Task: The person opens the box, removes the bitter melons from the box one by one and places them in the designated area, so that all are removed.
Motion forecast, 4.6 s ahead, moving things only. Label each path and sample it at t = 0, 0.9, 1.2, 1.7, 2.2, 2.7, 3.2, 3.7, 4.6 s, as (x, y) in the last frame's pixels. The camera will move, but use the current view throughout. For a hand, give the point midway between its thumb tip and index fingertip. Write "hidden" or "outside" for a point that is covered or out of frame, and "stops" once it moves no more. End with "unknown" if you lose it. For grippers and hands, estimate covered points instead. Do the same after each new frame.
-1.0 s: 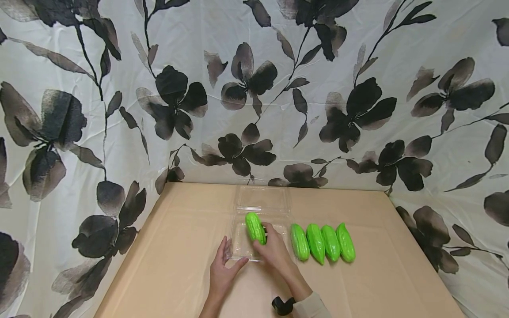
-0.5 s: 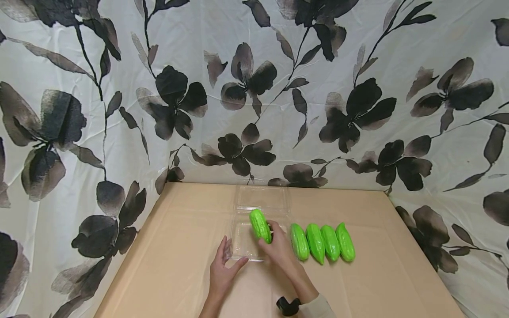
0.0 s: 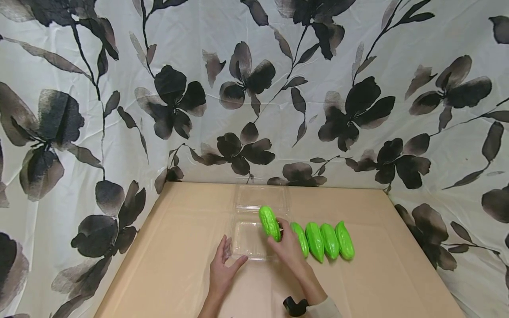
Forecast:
green bitter melon: (270, 223) (290, 221) (298, 222) (312, 221) (326, 221) (337, 222) (343, 226) (348, 231) (361, 234)
right hand: (271, 230) (294, 227) (301, 228) (315, 228) (331, 228) (343, 229) (348, 232) (354, 236) (368, 240)

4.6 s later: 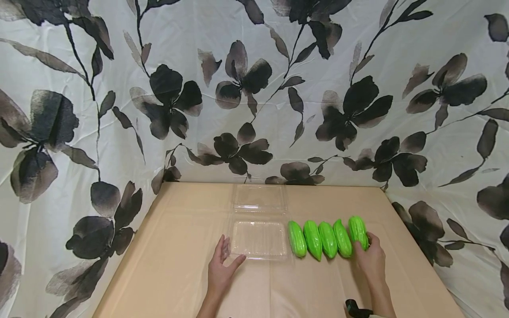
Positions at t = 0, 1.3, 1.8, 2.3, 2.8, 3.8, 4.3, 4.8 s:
right hand: (366, 239) (364, 244) (363, 244) (364, 244) (365, 244) (365, 236) (358, 233) (351, 232)

